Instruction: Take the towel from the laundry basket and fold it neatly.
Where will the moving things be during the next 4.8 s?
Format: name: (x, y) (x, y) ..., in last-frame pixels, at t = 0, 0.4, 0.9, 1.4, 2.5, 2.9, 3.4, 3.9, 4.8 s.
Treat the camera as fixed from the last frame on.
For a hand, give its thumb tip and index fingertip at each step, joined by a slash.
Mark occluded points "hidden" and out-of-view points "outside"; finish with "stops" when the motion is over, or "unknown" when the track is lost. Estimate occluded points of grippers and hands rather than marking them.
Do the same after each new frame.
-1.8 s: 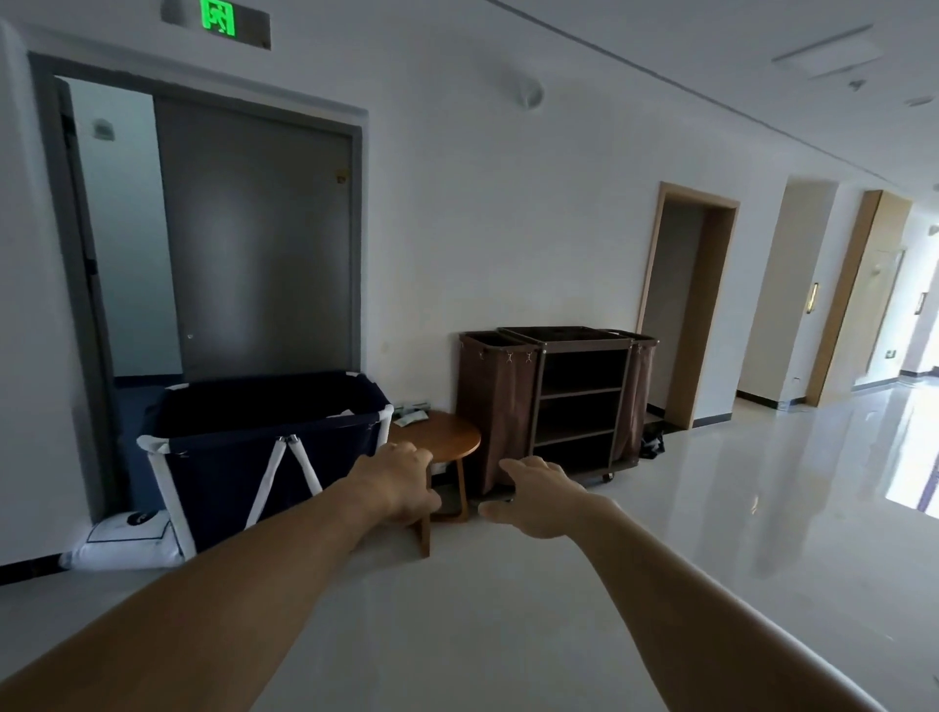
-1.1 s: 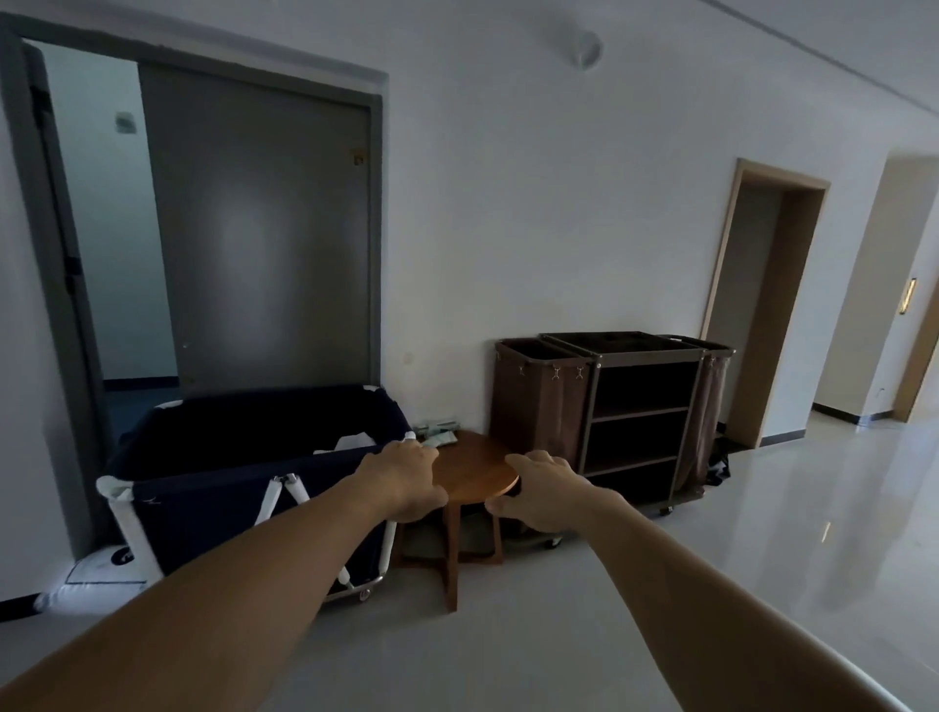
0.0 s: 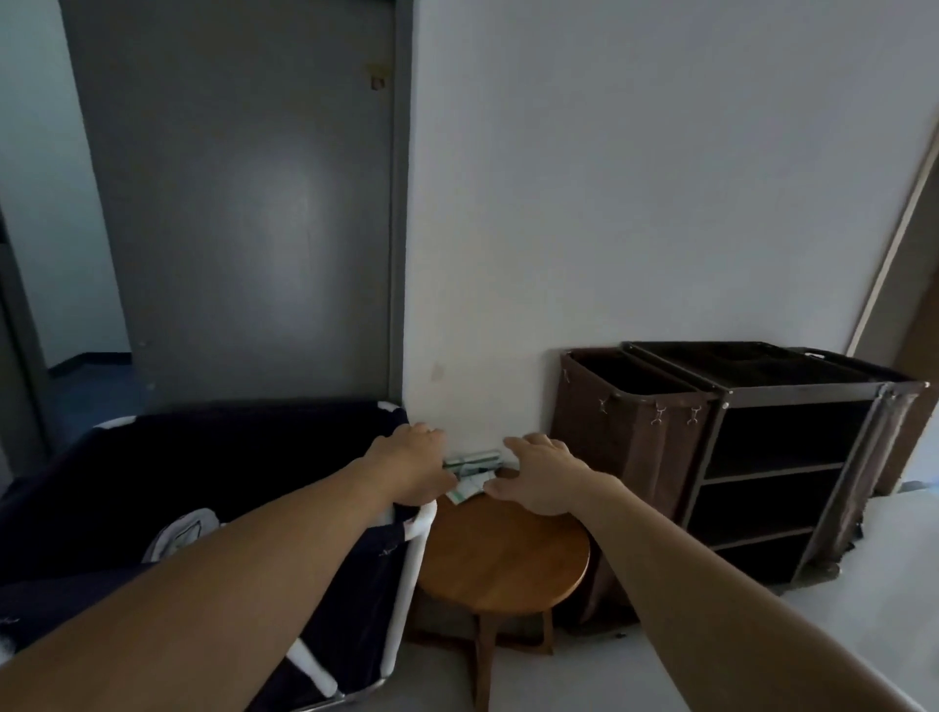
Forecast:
white towel: (351, 503) (351, 503) (351, 503) (351, 503) (340, 476) (338, 427) (351, 381) (414, 352) (513, 382)
left hand: (452, 474)/(442, 440) (409, 409)/(404, 388) (390, 402)/(385, 386) (338, 427)/(325, 415) (309, 509)/(297, 499) (333, 462)/(327, 442) (350, 394)/(350, 393) (414, 308)/(403, 316) (504, 340)/(500, 335)
right hand: (484, 484)/(506, 432) (442, 416)/(462, 386) (413, 397)/(426, 377) (354, 425)/(359, 409) (336, 535)/(339, 532) (338, 436)/(342, 440) (353, 386)/(367, 358) (411, 340)/(417, 325) (501, 358)/(510, 341)

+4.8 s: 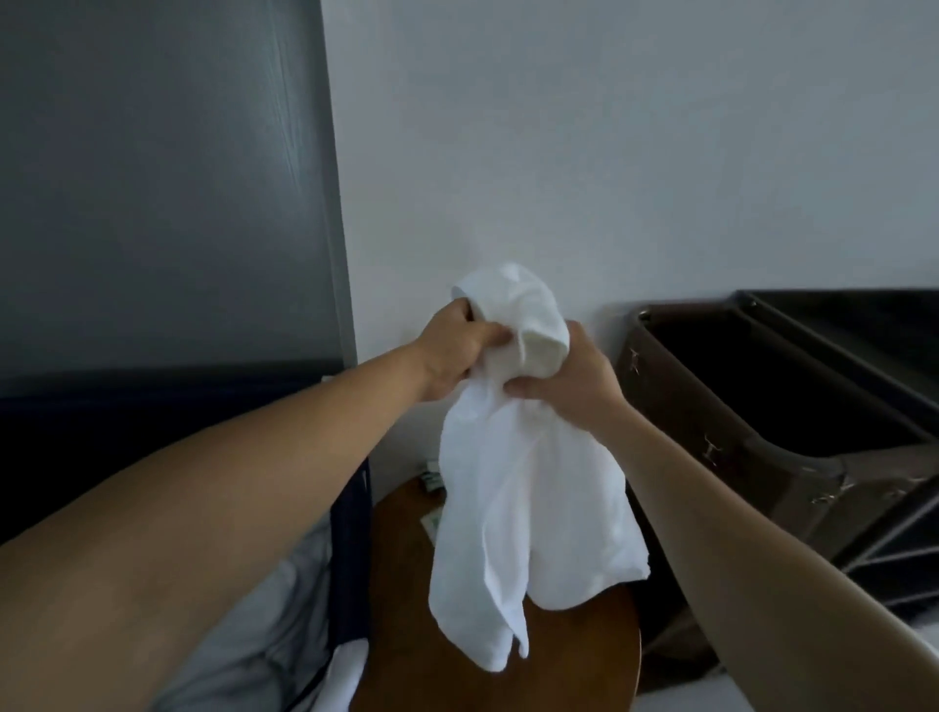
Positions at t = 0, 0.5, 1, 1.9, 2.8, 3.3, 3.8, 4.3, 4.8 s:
white towel: (521, 477) (576, 569) (619, 558) (615, 506) (609, 498) (610, 504) (629, 481) (651, 476) (633, 500)
left hand: (511, 335)/(504, 315) (553, 494)/(546, 498) (600, 441)/(594, 405) (559, 355)/(564, 356) (536, 372)/(525, 394) (599, 331)/(589, 347) (587, 329)/(567, 357) (590, 389)/(580, 404) (630, 325)/(611, 343)
right hand: (498, 385)/(525, 334) (605, 463)/(590, 467) (587, 417)/(589, 422) (607, 356)/(614, 363) (632, 266)/(636, 278) (591, 353)/(604, 350) (638, 326)/(642, 311) (662, 259)/(675, 258) (609, 354)/(644, 361)

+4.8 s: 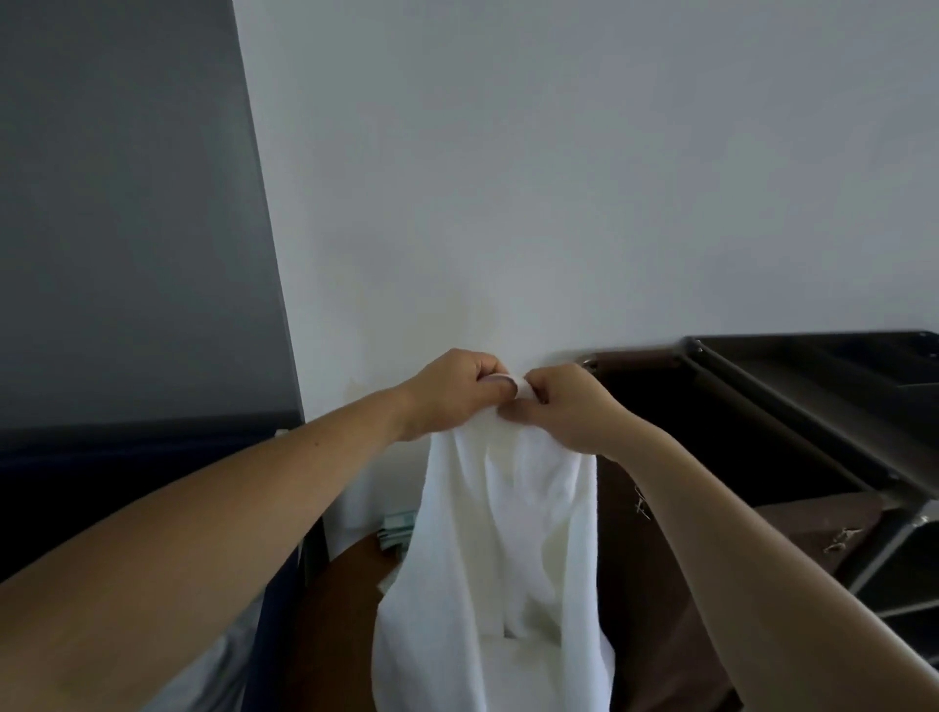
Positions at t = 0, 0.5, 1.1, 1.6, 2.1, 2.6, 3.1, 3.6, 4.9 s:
white towel: (499, 565) (512, 537) (494, 533) (492, 534) (460, 546) (475, 542) (495, 537) (490, 580) (469, 576)
left hand: (516, 382)/(503, 400) (470, 392)/(451, 419) (455, 419)/(440, 443) (468, 435)/(458, 447) (488, 390)/(456, 407) (449, 380)/(444, 400) (402, 406)/(410, 416) (490, 391)/(498, 407) (470, 412)/(469, 428)
right hand: (501, 410)/(531, 417) (546, 384)/(561, 357) (551, 330)/(551, 317) (517, 355)/(526, 356) (478, 410)/(492, 406) (464, 420)/(468, 357) (513, 383)/(530, 381) (492, 370)/(509, 371) (461, 403)/(484, 412)

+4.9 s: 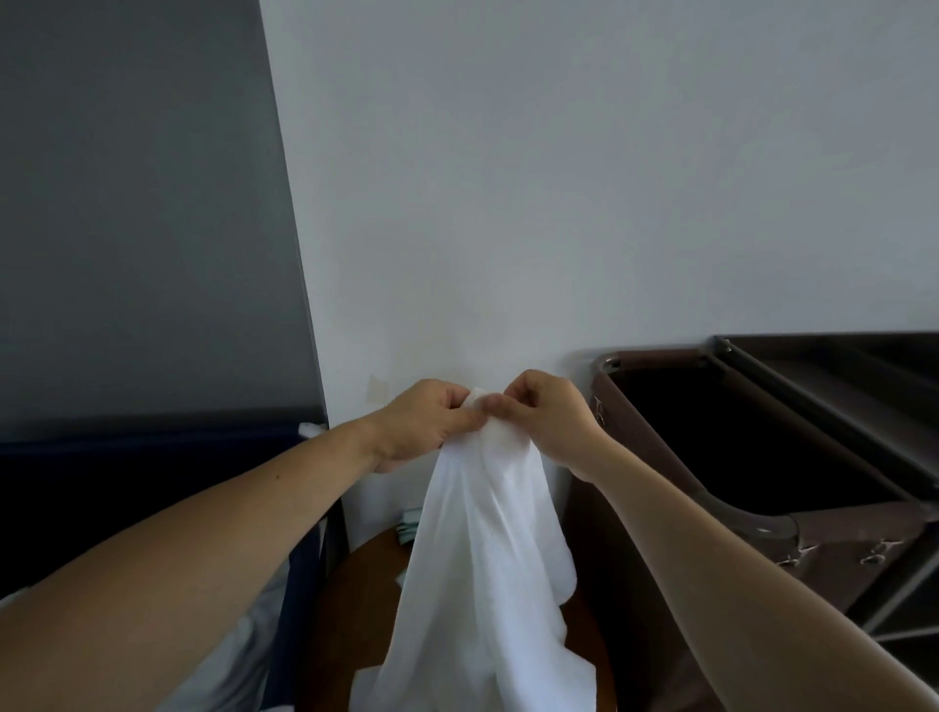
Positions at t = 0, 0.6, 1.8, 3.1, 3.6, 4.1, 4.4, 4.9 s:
white towel: (487, 573) (457, 490) (439, 503) (471, 515) (480, 538) (458, 510) (469, 514) (456, 498)
left hand: (490, 409)/(489, 424) (485, 223)/(485, 258) (369, 227)/(371, 249) (386, 291)/(384, 315) (500, 369)/(490, 374) (479, 312)/(473, 323) (481, 315)/(479, 325) (413, 266)/(413, 278)
right hand: (481, 400)/(504, 409) (496, 344)/(511, 344) (527, 474)/(573, 467) (551, 365)/(553, 376) (510, 386)/(516, 366) (506, 398)/(522, 380) (497, 420)/(508, 407) (545, 467)/(543, 476)

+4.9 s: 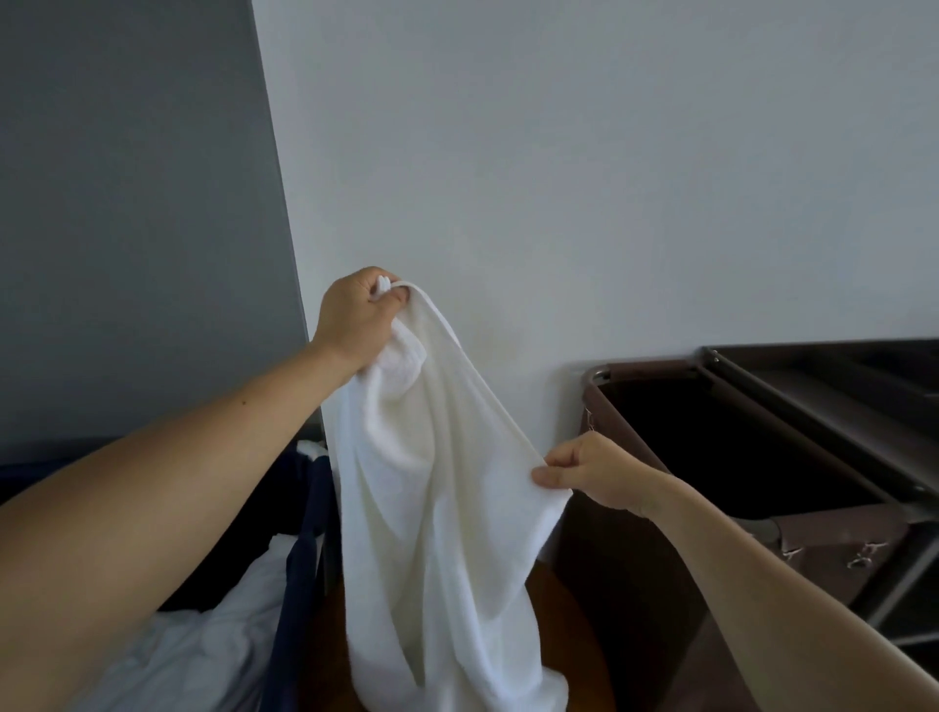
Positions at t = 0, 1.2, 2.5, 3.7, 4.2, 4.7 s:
white towel: (443, 506) (445, 496) (503, 571) (480, 542) (449, 469) (446, 467)
left hand: (399, 285)/(399, 296) (323, 312)/(311, 330) (503, 380)/(497, 405) (456, 346)/(461, 350) (412, 238)/(417, 253) (299, 272)/(305, 287)
right hand: (530, 474)/(528, 484) (633, 384)/(632, 371) (518, 388)/(533, 420) (531, 381)/(520, 372) (549, 477)/(552, 452) (593, 330)/(616, 342)

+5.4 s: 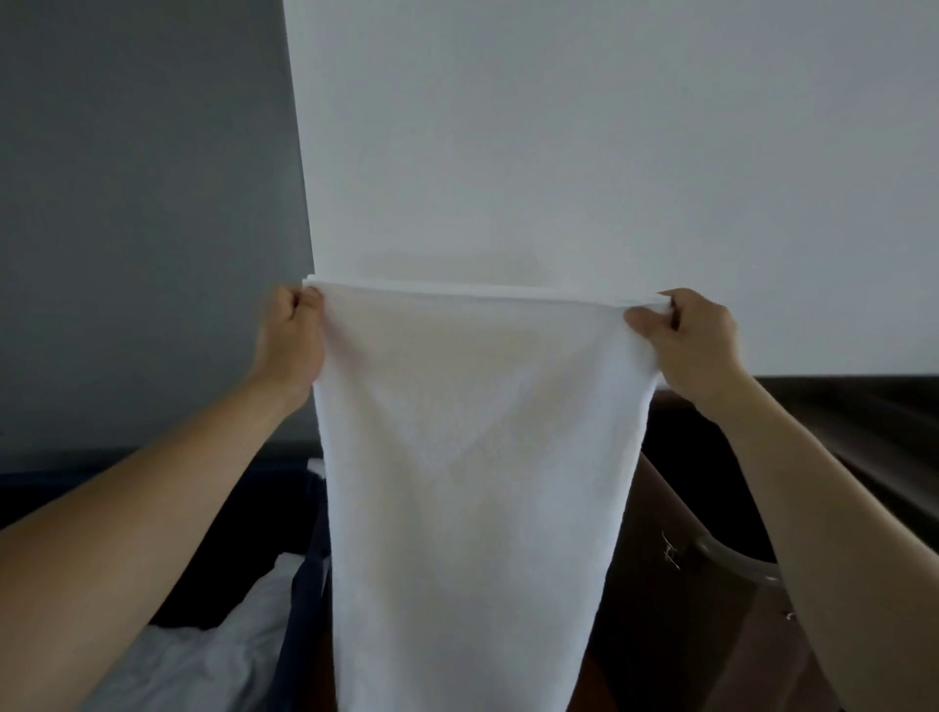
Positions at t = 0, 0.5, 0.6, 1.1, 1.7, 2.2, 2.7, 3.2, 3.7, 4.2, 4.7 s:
white towel: (472, 492) (486, 494) (491, 494) (491, 471) (463, 643) outside outside outside outside stops
left hand: (307, 286)/(318, 309) (309, 298)/(318, 316) (312, 301)/(320, 318) (317, 270)/(323, 281) (234, 524)/(251, 526) outside (354, 671)/(361, 684) (366, 647)/(368, 649) outside outside outside
right hand: (630, 311)/(638, 314) (622, 310)/(624, 319) (620, 311)/(622, 318) (617, 292)/(619, 289) (639, 521)/(643, 533) outside (539, 667)/(540, 670) (536, 653)/(542, 671) (539, 692)/(548, 696) outside outside

